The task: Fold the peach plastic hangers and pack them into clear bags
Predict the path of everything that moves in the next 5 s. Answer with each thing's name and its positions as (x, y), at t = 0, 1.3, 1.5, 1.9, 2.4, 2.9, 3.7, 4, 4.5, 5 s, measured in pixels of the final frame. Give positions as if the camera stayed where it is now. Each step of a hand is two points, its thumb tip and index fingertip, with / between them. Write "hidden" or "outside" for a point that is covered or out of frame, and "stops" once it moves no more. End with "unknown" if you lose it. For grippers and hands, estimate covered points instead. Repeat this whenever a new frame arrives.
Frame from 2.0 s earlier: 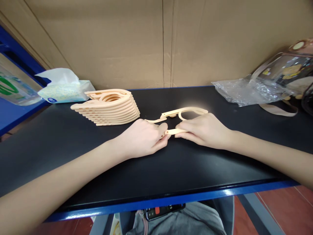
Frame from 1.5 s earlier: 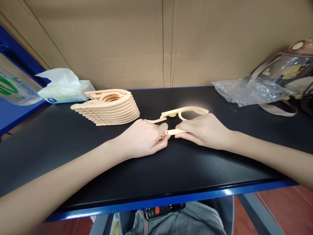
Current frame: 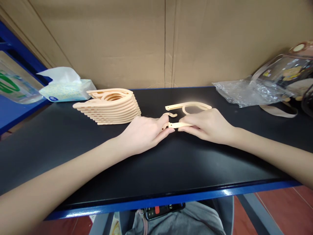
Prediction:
left hand: (171, 129)/(161, 130) (170, 131)/(161, 127) (170, 131)/(161, 126) (170, 130)/(162, 128) (172, 129)/(162, 127) (169, 130)/(172, 118) (167, 124)/(163, 128) (175, 131)/(160, 132) (172, 129)/(160, 128) (171, 128)/(161, 125)

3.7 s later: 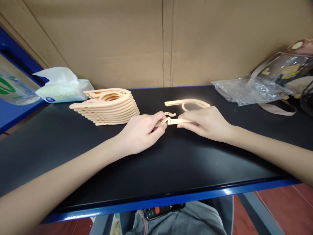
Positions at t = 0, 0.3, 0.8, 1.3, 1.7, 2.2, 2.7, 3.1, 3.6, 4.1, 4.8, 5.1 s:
peach plastic folding hanger: (184, 111) (184, 112) (184, 113) (183, 114) (183, 115) (183, 115) (182, 116) (179, 117) (179, 121) (180, 119) (184, 116) (185, 116)
peach plastic hanger hook piece: (164, 118) (164, 119) (164, 118) (165, 118) (164, 116) (163, 118) (162, 118) (159, 120) (158, 120) (160, 119) (170, 120) (172, 123)
left hand: (166, 124)/(162, 128) (174, 131)/(159, 132) (171, 129)/(159, 128) (170, 128)/(159, 125) (167, 128)/(158, 129) (166, 130)/(157, 132) (166, 132)/(157, 135) (169, 136)/(164, 137) (170, 139)/(163, 139) (160, 142)/(162, 145) (164, 126)/(171, 131) (166, 129)/(170, 135)
right hand: (179, 125)/(179, 122) (180, 126)/(180, 125) (180, 126)/(180, 126) (179, 128)/(179, 128) (179, 128)/(180, 128) (178, 129)/(179, 129) (178, 130)/(178, 130) (177, 136)/(174, 130) (182, 115)/(179, 118) (184, 111)/(177, 113) (188, 106)/(181, 107) (188, 106)/(181, 105)

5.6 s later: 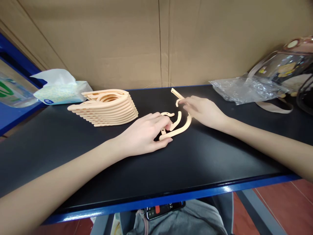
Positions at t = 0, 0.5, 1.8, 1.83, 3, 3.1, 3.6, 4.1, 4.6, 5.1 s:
peach plastic folding hanger: (183, 116) (180, 115) (174, 121) (174, 121) (161, 129) (161, 129) (160, 128) (161, 129) (160, 127) (161, 126)
peach plastic hanger hook piece: (171, 125) (166, 116) (165, 121) (165, 121) (165, 115) (166, 115) (177, 109) (187, 119) stops
left hand: (169, 138)/(167, 133) (164, 134)/(170, 132) (165, 126)/(160, 125) (165, 126)/(160, 125) (155, 124)/(154, 122) (155, 124)/(153, 121) (150, 120)/(152, 121) (172, 138)/(170, 133) (170, 139)/(163, 138) (169, 135)/(164, 136)
right hand: (186, 107)/(178, 104) (184, 111)/(176, 109) (179, 122)/(172, 121) (178, 122)/(173, 121) (177, 123)/(176, 123) (178, 119)/(173, 117) (183, 118)/(179, 116) (190, 118)/(184, 120) (191, 121)/(186, 123) (186, 126)/(188, 124)

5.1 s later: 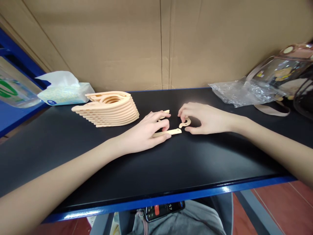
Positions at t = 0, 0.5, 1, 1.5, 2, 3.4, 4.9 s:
peach plastic folding hanger: (161, 127) (162, 127) (162, 127) (162, 125) (163, 123) (167, 123) (168, 122)
peach plastic hanger hook piece: (186, 122) (197, 128) (190, 126) (185, 116) (184, 118) (183, 123) (182, 122)
left hand: (170, 136)/(164, 137) (169, 135)/(164, 136) (170, 135)/(165, 136) (169, 132)/(164, 134) (170, 129)/(164, 132) (169, 131)/(170, 133) (169, 130)/(172, 130)
right hand: (185, 127)/(187, 125) (180, 116)/(183, 120) (195, 123)/(187, 125) (188, 120)/(189, 120) (182, 121)/(187, 127) (177, 126)/(184, 127) (177, 124)/(187, 129)

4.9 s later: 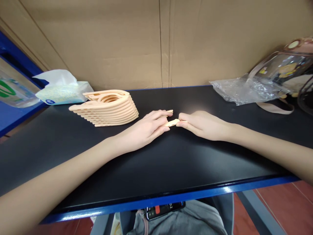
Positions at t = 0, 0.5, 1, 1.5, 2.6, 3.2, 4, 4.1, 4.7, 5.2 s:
peach plastic hanger hook piece: (183, 121) (184, 121) (183, 122) (183, 122) (184, 122) (184, 124) (187, 125) stops

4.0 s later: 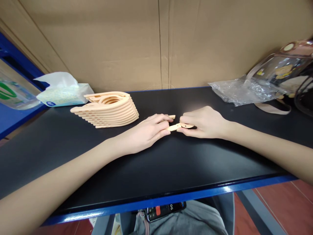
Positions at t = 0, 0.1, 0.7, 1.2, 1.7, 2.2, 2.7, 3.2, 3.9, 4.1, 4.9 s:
peach plastic folding hanger: (171, 125) (171, 126) (171, 125) (171, 126) (171, 128) (165, 129) (165, 125) (164, 127) (164, 128) (165, 127) (176, 129)
peach plastic hanger hook piece: (187, 125) (187, 126) (187, 126) (187, 127) (188, 130) (184, 130) (175, 120) (178, 123) (183, 132) (182, 131) (182, 129)
left hand: (170, 132)/(172, 135) (170, 133)/(173, 135) (170, 132)/(174, 134) (170, 133)/(174, 135) (170, 131)/(170, 134) (162, 125)/(169, 119) (160, 126)/(168, 119) (164, 123)/(162, 115) (151, 117)/(160, 115) (152, 118)/(161, 116) (162, 131)/(174, 126)
right hand: (179, 128)/(188, 128) (179, 128)/(188, 128) (179, 129)/(188, 127) (179, 129)/(189, 129) (181, 134)/(188, 133) (184, 134)/(184, 135) (185, 126)/(181, 131) (180, 133)/(187, 132) (185, 135)/(177, 136) (187, 129)/(178, 132) (181, 118)/(179, 119)

